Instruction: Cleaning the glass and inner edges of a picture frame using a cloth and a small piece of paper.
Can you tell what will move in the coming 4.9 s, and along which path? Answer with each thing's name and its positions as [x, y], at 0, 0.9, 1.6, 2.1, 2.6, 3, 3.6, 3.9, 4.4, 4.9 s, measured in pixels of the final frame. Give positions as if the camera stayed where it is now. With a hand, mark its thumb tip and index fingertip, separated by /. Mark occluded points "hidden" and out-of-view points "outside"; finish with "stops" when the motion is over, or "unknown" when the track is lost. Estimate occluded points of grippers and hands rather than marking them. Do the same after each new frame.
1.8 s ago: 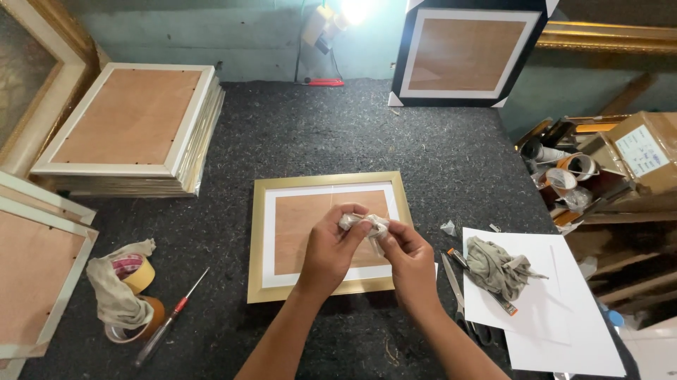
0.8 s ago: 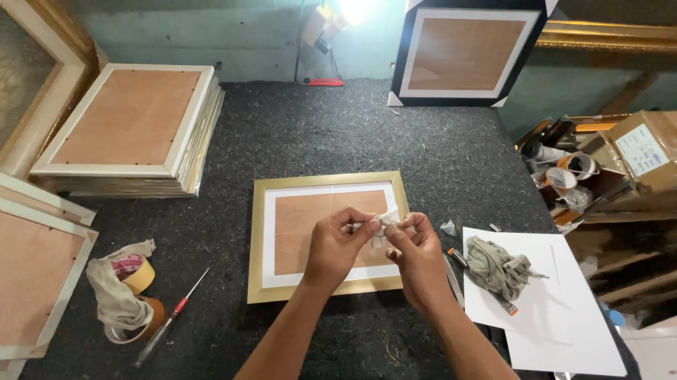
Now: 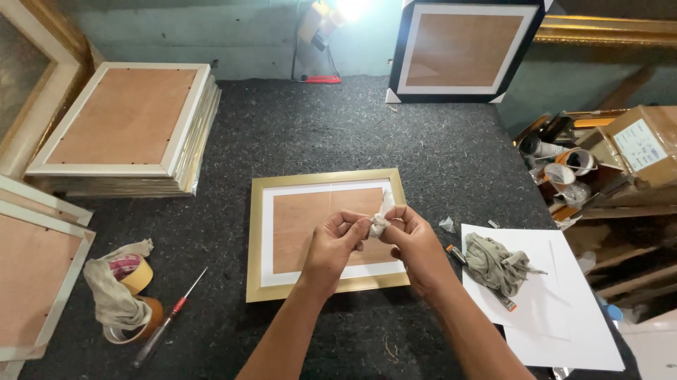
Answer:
crumpled white scrap of wrapping: [381, 220] [379, 220] [388, 212] [395, 219] [397, 227] [397, 212] [395, 221] [391, 213] [395, 206] [380, 242]
left hand: [367, 221]/[369, 220] [366, 219]/[367, 218] [383, 226]/[375, 219] [390, 239]/[381, 237] [382, 254]/[376, 257] [377, 240]/[370, 238] [379, 246]/[370, 274] [367, 241]/[362, 269] [370, 243]/[372, 278] [360, 228]/[378, 224]
right hand: [376, 234]/[385, 220] [374, 238]/[382, 214] [390, 211]/[398, 213] [405, 205]/[405, 229] [410, 198]/[416, 214] [401, 200]/[376, 207] [392, 209]/[397, 210] [402, 190]/[388, 198] [388, 231]/[393, 208] [372, 246]/[367, 239]

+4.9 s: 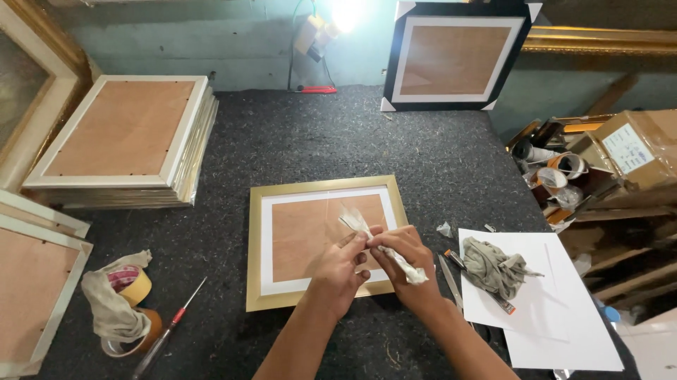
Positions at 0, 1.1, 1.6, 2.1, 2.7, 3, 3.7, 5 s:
crumpled white scrap of wrapping: [381, 246] [370, 235] [362, 239] [367, 247] [358, 252] [361, 238] stops
left hand: [361, 233]/[379, 229] [373, 245]/[371, 243] [360, 245]/[357, 232] [365, 255]/[364, 243] [370, 257]/[365, 250] [368, 244]/[360, 243] [369, 239]/[370, 233] [365, 241]/[361, 232]
right hand: [373, 251]/[368, 244] [377, 235]/[375, 226] [367, 250]/[364, 242] [361, 257]/[360, 244] [368, 238]/[373, 251] [376, 233]/[379, 233] [371, 242]/[384, 230] [376, 239]/[400, 239]

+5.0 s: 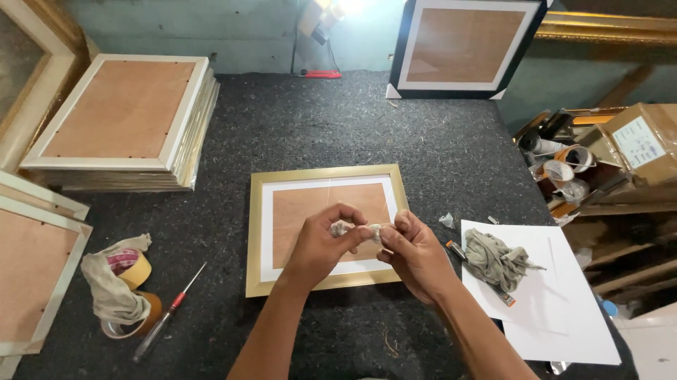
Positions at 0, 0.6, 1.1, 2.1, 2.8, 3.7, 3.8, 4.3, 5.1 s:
crumpled white scrap of wrapping: [365, 230] [366, 219] [368, 219] [370, 215] [366, 221] [368, 215] [369, 214] [372, 208] [379, 205]
left hand: [369, 233]/[365, 223] [367, 218]/[346, 214] [372, 223]/[354, 220] [371, 214]/[374, 212] [372, 220]/[376, 212] [375, 220]/[373, 207] [373, 219]/[374, 206] [369, 212]/[370, 205] [382, 214]/[383, 199]
right hand: [380, 230]/[404, 232] [376, 219]/[391, 205] [380, 219]/[392, 213] [373, 218]/[379, 211] [377, 218]/[369, 220] [379, 209]/[393, 209] [378, 208]/[385, 207] [369, 217]/[377, 204] [386, 209]/[389, 201]

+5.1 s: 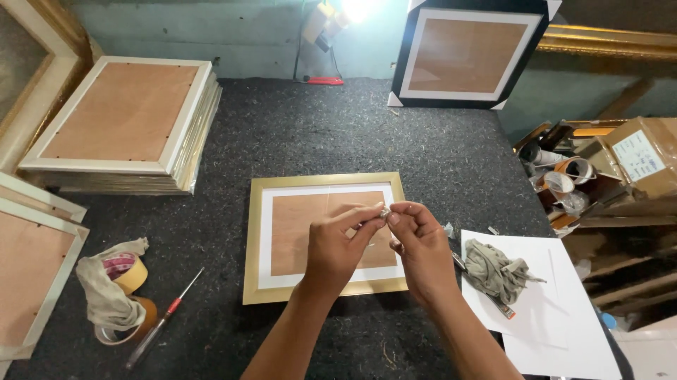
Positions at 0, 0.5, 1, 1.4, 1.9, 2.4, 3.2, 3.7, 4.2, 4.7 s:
crumpled white scrap of wrapping: [382, 213] [373, 238] [374, 224] [369, 223] [353, 199] [411, 230] hidden hidden hidden hidden
grey-green cloth: [495, 271] [495, 271] [495, 271] [495, 271] [495, 271] [495, 271] [495, 271] [495, 271] [506, 255] [263, 271]
left hand: [385, 222]/[387, 207] [382, 225]/[385, 217] [370, 212]/[373, 213] [344, 195]/[351, 205] [320, 201]/[321, 205] [356, 220]/[358, 221] [393, 191]/[415, 200] [417, 241]/[410, 215] [308, 245]/[289, 223] [245, 262]/[250, 242]
right hand: [389, 217]/[392, 209] [387, 224]/[389, 213] [371, 224]/[367, 243] [371, 223]/[377, 251] [413, 214]/[395, 223] [403, 218]/[406, 220] [429, 247]/[411, 208] [470, 217]/[434, 209] [517, 259]/[509, 243] [260, 282]/[264, 264]

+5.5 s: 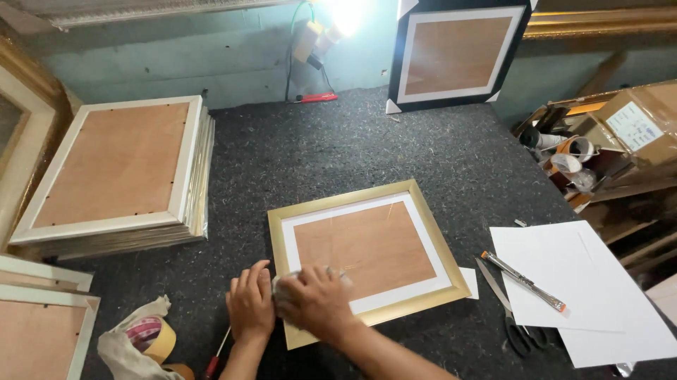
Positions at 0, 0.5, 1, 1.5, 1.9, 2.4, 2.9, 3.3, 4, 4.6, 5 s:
gold picture frame: [362, 255] [364, 257] [358, 258] [359, 255] [363, 263] [368, 275] [368, 271] [369, 245] stops
grey-green cloth: [294, 287] [429, 190] [356, 189] [299, 201] [262, 250] [365, 237] [387, 294] [334, 345] [361, 307] [450, 267] [353, 327]
left hand: [266, 272]/[270, 263] [274, 271]/[269, 261] [266, 275]/[262, 262] [260, 268]/[262, 260] [233, 274]/[236, 262] [248, 277]/[248, 272] [301, 330]/[296, 324] [292, 296]/[321, 281] [295, 289]/[331, 276] [296, 290]/[334, 278] [287, 293]/[329, 279]
right hand: [286, 293]/[293, 282] [427, 182]/[434, 191] [357, 188]/[364, 184] [291, 199]/[302, 196] [253, 255]/[263, 246] [366, 237]/[373, 225] [388, 304]/[393, 284] [347, 358]/[333, 344] [362, 325]/[364, 309] [443, 279]/[447, 270] [359, 349]/[357, 335]

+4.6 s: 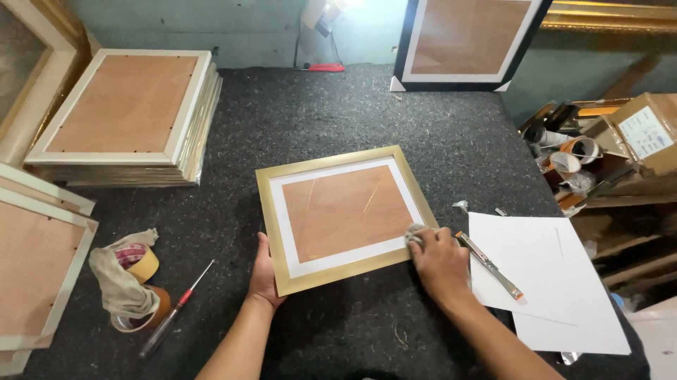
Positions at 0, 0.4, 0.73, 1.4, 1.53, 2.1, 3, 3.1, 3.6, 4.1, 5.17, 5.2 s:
grey-green cloth: [417, 235] [311, 271] [425, 234] [383, 243] [421, 235] [320, 266] [357, 252] [409, 241] [288, 279] [400, 232] [408, 251] [420, 249]
left hand: [262, 227]/[301, 225] [257, 232]/[299, 229] [262, 230]/[301, 225] [249, 230]/[286, 221] [256, 228]/[287, 220] [240, 236]/[282, 224] [257, 229]/[291, 222] [260, 229]/[292, 223] [267, 233]/[293, 231] [265, 229]/[295, 223] stops
right hand: [407, 245]/[414, 238] [313, 290]/[313, 277] [418, 240]/[424, 233] [379, 254]/[381, 240] [412, 242]/[420, 233] [317, 284]/[317, 270] [353, 266]/[354, 253] [397, 247]/[403, 238] [287, 295]/[290, 279] [390, 238]/[399, 229] [403, 256]/[408, 247] [413, 252]/[419, 245]

